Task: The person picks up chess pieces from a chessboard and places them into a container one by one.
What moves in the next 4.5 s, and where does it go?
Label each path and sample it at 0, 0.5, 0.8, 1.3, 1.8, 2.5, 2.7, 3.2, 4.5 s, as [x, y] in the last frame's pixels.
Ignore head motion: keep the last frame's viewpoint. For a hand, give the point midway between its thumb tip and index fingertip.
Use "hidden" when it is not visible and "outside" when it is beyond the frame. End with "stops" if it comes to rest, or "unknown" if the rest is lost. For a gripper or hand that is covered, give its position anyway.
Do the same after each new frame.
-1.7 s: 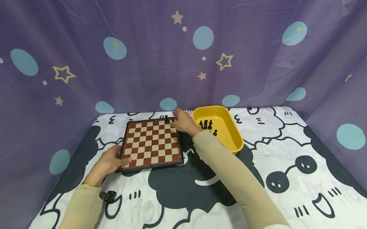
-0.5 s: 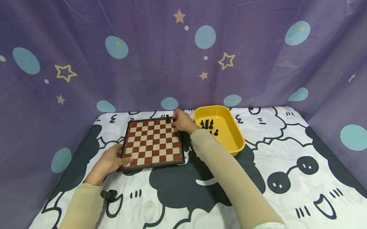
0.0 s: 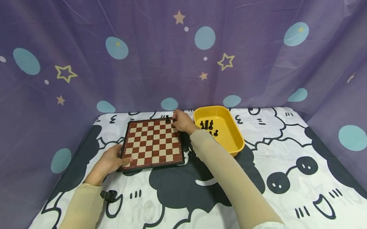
black chess piece: [174, 119] [172, 119] [169, 123] [180, 129] [203, 131] [217, 133] [217, 135] stops
right hand: [169, 121] [167, 121] [164, 123] [175, 129] [199, 130] [214, 131] [214, 134] stops

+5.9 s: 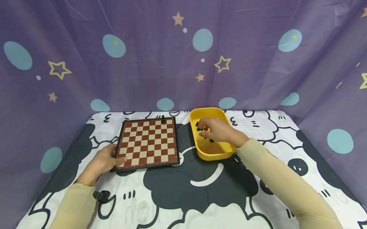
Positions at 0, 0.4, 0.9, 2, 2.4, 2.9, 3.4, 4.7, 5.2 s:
black chess piece: [163, 120] [163, 120] [163, 120] [163, 120] [163, 120] [163, 120] [162, 120] [165, 126] [179, 127]
right hand: [195, 132] [183, 130] [169, 124] [158, 115] [157, 117] [156, 117] [155, 118] [159, 123] [175, 125]

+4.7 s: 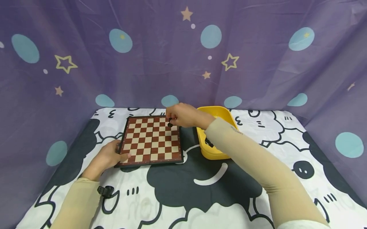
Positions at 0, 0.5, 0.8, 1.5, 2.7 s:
black chess piece: [170, 123] [185, 125] [196, 126] [206, 132] [210, 138]
right hand: [164, 120] [180, 123] [190, 124] [202, 130] [205, 136]

